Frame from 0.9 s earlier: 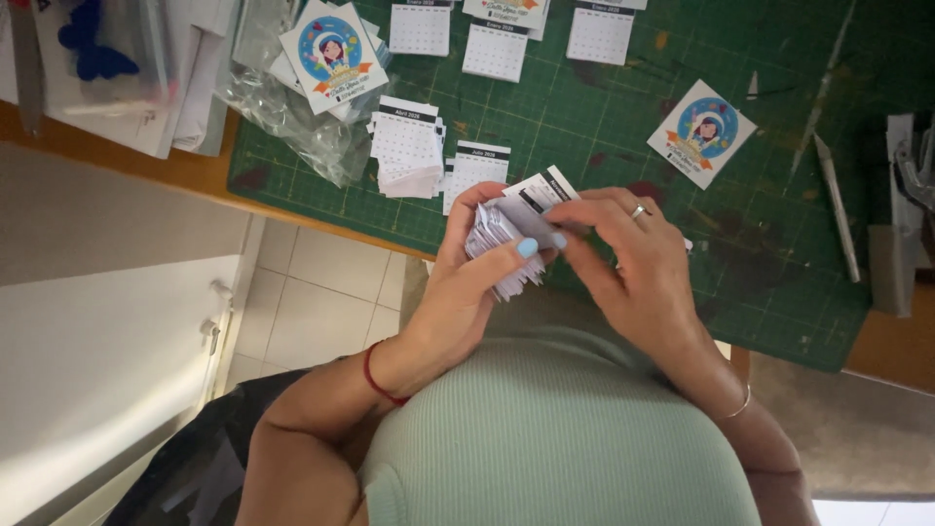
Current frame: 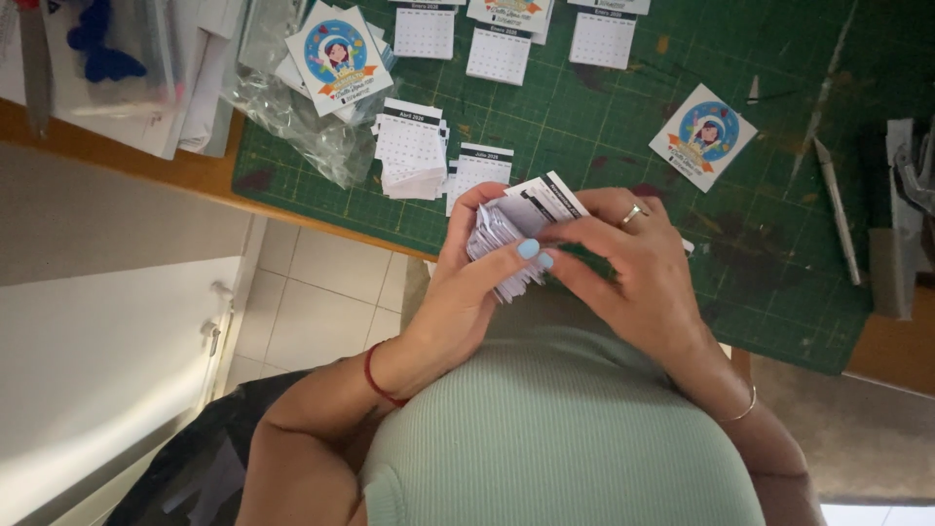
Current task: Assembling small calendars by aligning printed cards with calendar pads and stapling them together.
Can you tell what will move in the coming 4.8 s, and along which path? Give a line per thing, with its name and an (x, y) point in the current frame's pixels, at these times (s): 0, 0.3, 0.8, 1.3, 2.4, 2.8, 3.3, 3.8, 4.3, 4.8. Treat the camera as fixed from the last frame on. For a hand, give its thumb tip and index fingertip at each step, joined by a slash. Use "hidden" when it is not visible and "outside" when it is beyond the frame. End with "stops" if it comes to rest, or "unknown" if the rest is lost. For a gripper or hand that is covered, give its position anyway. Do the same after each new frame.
stack of small calendar pages: (514, 238) (511, 240) (510, 238) (510, 234) (510, 237) (514, 239) (527, 256) (530, 258) (527, 254) (528, 247)
left hand: (526, 245)/(505, 195) (523, 244)/(503, 195) (519, 240)/(503, 195) (512, 240)/(500, 193) (513, 239)/(502, 195) (514, 242)/(502, 198) (529, 256)/(520, 204) (529, 254)/(523, 192) stops
right hand: (550, 251)/(548, 237) (552, 246)/(547, 241) (544, 248)/(551, 244) (559, 236)/(547, 224) (578, 208)/(552, 192) (580, 224)/(554, 188) (586, 269)/(531, 197) (587, 260)/(543, 213) (578, 263)/(546, 210) (564, 248)/(572, 163)

